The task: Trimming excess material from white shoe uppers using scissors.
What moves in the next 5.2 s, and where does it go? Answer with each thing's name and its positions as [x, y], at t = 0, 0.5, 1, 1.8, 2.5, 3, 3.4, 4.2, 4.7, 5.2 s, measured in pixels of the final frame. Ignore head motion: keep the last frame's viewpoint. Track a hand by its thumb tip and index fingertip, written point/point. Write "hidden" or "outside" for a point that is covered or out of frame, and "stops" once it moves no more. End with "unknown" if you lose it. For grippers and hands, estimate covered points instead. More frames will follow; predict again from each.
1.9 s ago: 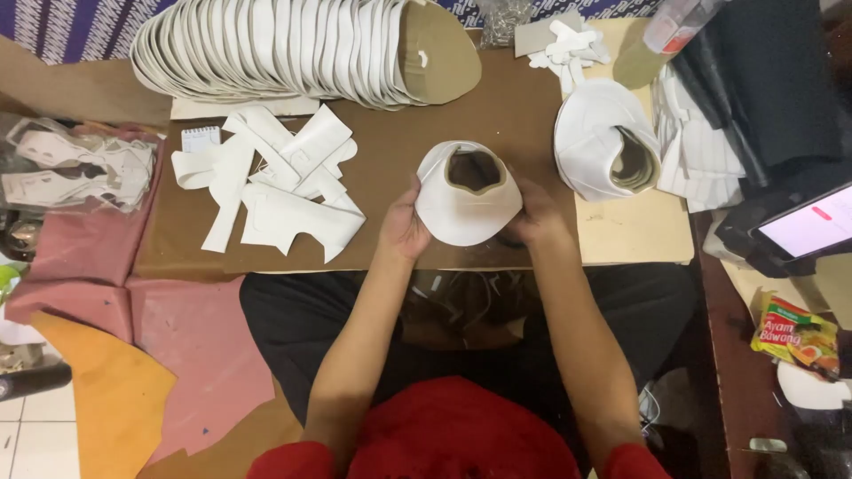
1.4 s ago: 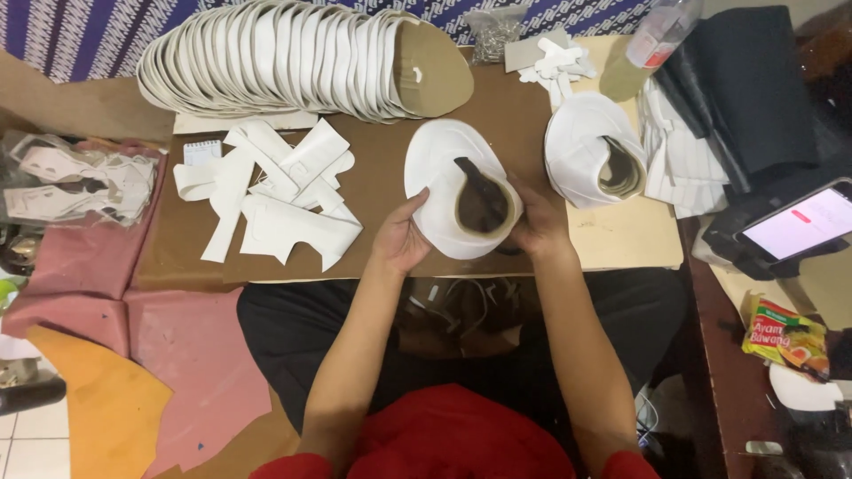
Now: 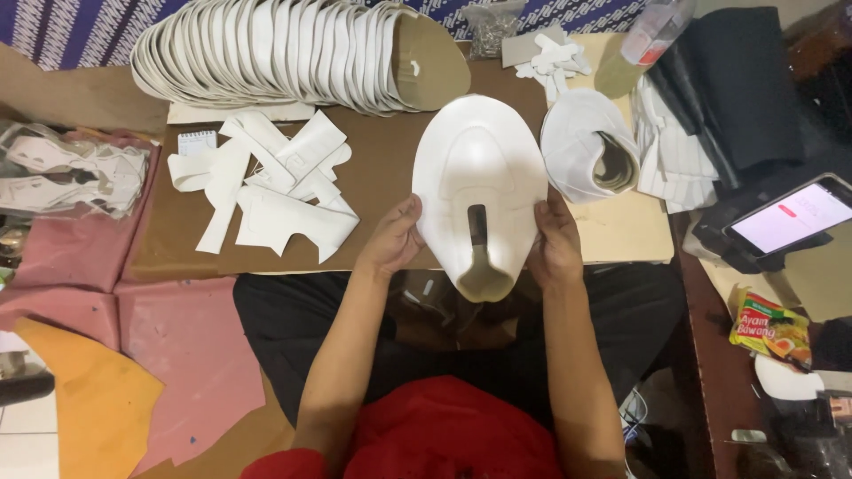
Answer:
white shoe upper: [479, 194] [572, 163] [585, 134] [603, 150] stops
white shoe upper: [421, 61] [421, 61] [421, 61] [434, 37] [464, 180] [430, 174] [437, 186] [441, 188] [448, 194] [450, 195]
black scissors: hidden [486, 166] [486, 166] [486, 166] [486, 166] [510, 189] [513, 199] [506, 286] [516, 281] [520, 286]
left hand: [410, 199]/[438, 201] [533, 176]/[526, 168] [563, 143]/[532, 143] [437, 32]/[435, 30] [386, 204]/[418, 196] [428, 221]/[422, 190] [432, 221]/[422, 188] [438, 237]/[425, 190] [444, 242]/[433, 198] [445, 241]/[435, 198]
right hand: [544, 204]/[547, 177] [638, 155]/[641, 153] [573, 162]/[604, 133] [504, 215]/[515, 212] [498, 212]/[481, 198] [512, 223]/[533, 201] [509, 220]/[527, 203] [486, 318]/[487, 327] [501, 323]/[490, 335] [508, 320]/[490, 333]

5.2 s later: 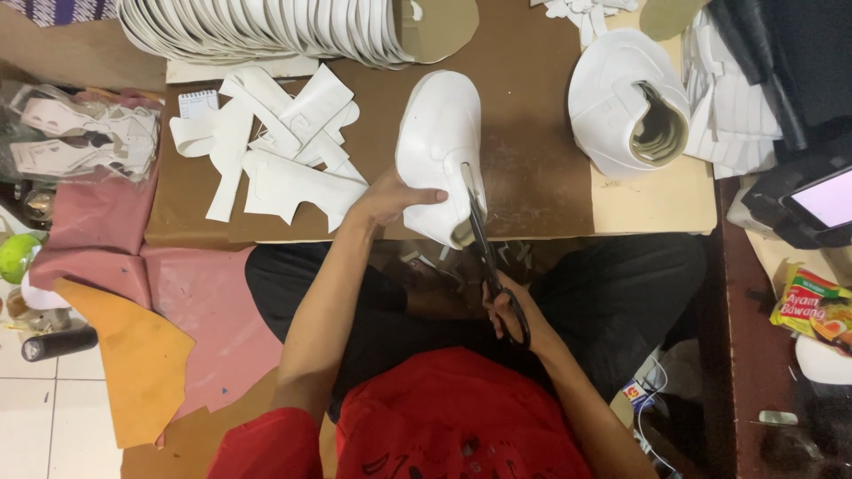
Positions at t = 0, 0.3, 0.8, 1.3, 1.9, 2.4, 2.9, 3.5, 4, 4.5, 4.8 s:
white shoe upper: [441, 157] [444, 163] [447, 166] [449, 171] [453, 180] [451, 190] [448, 192] [444, 191] [448, 188] [453, 182] [446, 169]
black scissors: [491, 269] [489, 272] [488, 277] [491, 275] [492, 274] [492, 277] [495, 279] [493, 280] [509, 282] [519, 175] [552, 167]
left hand: [443, 205]/[435, 158] [444, 213]/[438, 166] [451, 221]/[445, 169] [456, 226]/[451, 177] [449, 217]/[448, 178] [450, 219]/[454, 182] [445, 215]/[448, 191] [443, 220]/[443, 192] [445, 217]/[441, 187] [458, 213]/[444, 180] [452, 191]/[435, 171]
right hand: [501, 293]/[486, 304] [501, 294]/[486, 311] [509, 293]/[481, 317] [515, 296]/[483, 328] [506, 294]/[484, 317] [501, 296]/[483, 318] [502, 298]/[486, 322] [498, 306]/[481, 317] [497, 311]/[492, 306] [462, 204]/[496, 202] [495, 188]/[524, 188]

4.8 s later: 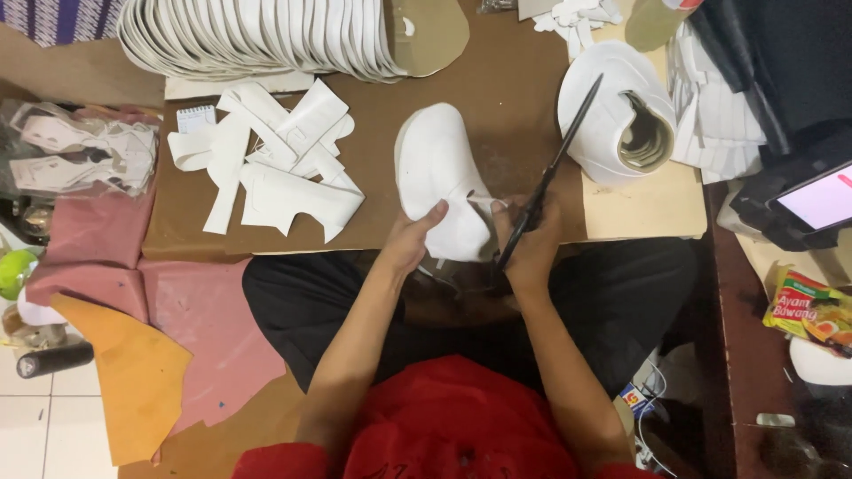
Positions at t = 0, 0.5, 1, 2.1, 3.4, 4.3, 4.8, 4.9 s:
white shoe upper: [443, 184] [433, 197] [437, 202] [428, 176] [438, 216] [447, 223] stops
black scissors: [543, 186] [493, 259] [486, 287] [540, 240] [482, 264] stops
left hand: [450, 205]/[433, 185] [437, 213]/[423, 188] [437, 223]/[431, 197] [429, 216]/[425, 181] [455, 207]/[433, 179] [470, 218]/[448, 190] stops
right hand: [492, 202]/[520, 201] [506, 295]/[498, 298] [508, 309]/[489, 325] [528, 278]/[518, 269] [492, 283]/[475, 268] [505, 289]/[467, 287] [500, 289]/[482, 293] [498, 298]/[474, 267]

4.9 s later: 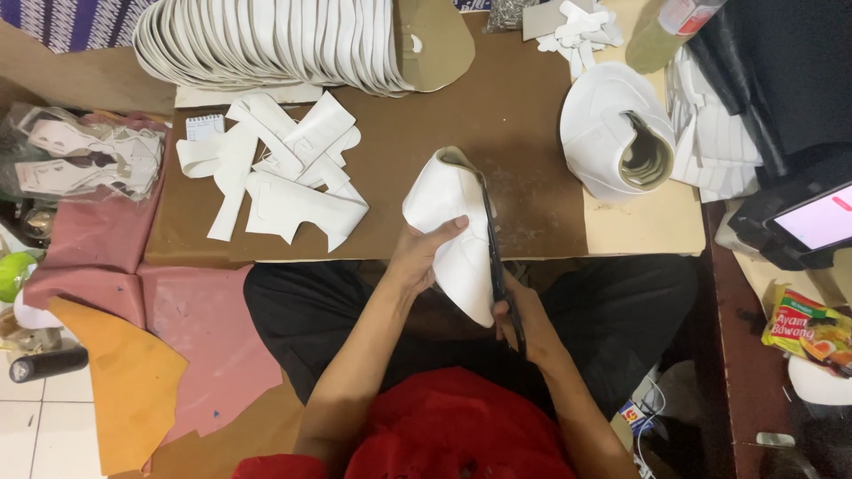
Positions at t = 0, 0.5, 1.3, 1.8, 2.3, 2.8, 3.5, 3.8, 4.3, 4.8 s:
white shoe upper: [450, 233] [447, 233] [444, 235] [469, 234] [473, 230] [473, 259] [470, 217] [476, 198] [502, 225] [488, 242]
black scissors: [499, 273] [493, 273] [522, 190] [515, 210] stops
left hand: [467, 227]/[450, 202] [459, 226]/[448, 202] [409, 220]/[417, 209] [441, 232]/[443, 204] [423, 215]/[439, 198] [435, 246]/[439, 219] [425, 173]/[400, 138] [429, 213]/[439, 207] [455, 241]/[461, 227] [467, 225]/[465, 209]
right hand: [501, 307]/[477, 276] [504, 299]/[478, 298] [521, 215]/[551, 196] [521, 190]/[506, 192] [524, 187]/[506, 190] [595, 203]/[520, 200] [522, 227]/[516, 224] [560, 216]/[535, 217] [553, 233]/[541, 229] [528, 238]/[531, 238]

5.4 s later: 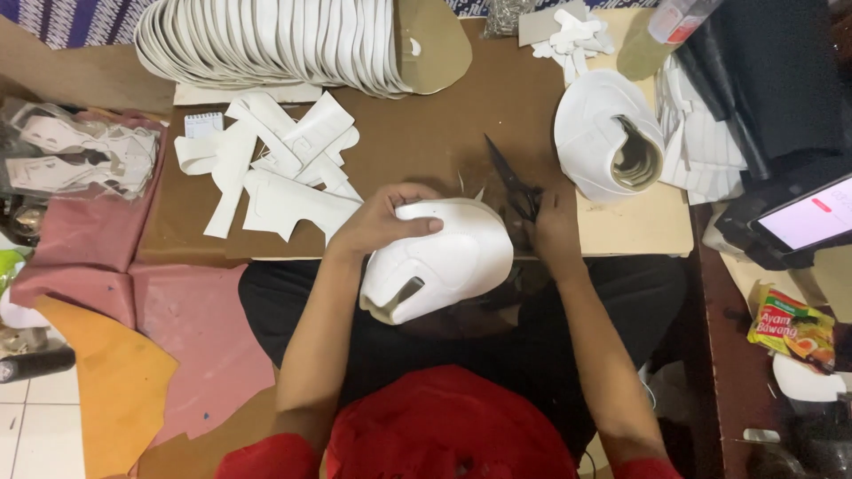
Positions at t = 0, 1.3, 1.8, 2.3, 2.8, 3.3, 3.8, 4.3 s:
white shoe upper: [437, 258] [417, 239] [421, 250] [423, 259] [423, 262] [459, 198] [475, 193] [474, 190]
black scissors: [515, 186] [517, 279] [516, 286] [515, 290] [519, 276] [524, 206] [538, 205] [551, 205]
left hand: [441, 230]/[442, 205] [440, 220]/[446, 192] [453, 245]/[452, 225] [456, 254]/[449, 236] [454, 260]/[448, 242] [434, 146]/[441, 165] [441, 196]/[450, 185] [437, 197]/[445, 188]
right hand: [518, 220]/[539, 200] [509, 321]/[518, 311] [507, 334]/[527, 320] [501, 340]/[518, 317] [513, 313]/[522, 310] [518, 212]/[538, 193] [508, 187]/[505, 190] [512, 190]/[501, 193]

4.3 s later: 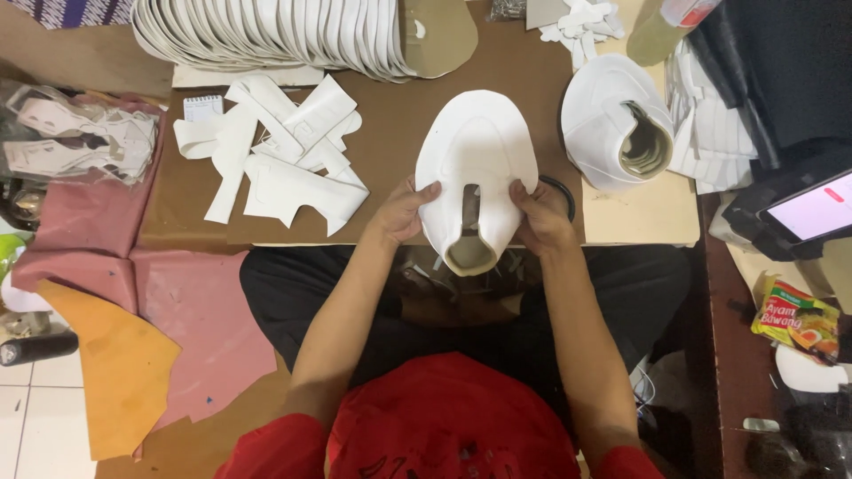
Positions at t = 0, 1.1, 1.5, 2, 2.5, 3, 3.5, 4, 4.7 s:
white shoe upper: [477, 178] [474, 183] [485, 180] [430, 165] [450, 185] [465, 176] [420, 151] [427, 193] [477, 209]
left hand: [439, 186]/[447, 177] [432, 178]/[448, 171] [434, 177]/[446, 167] [434, 180]/[434, 160] [418, 149]/[420, 151] [485, 187]/[475, 190] [434, 179]/[443, 150] [358, 162]/[409, 148] [443, 196]/[449, 174]
right hand: [516, 179]/[505, 182] [526, 168]/[512, 170] [533, 170]/[519, 169] [484, 183]/[500, 171] [483, 183]/[494, 196] [514, 162]/[511, 175] [502, 199]/[508, 189] [510, 201]/[515, 188] [522, 178]/[515, 175]

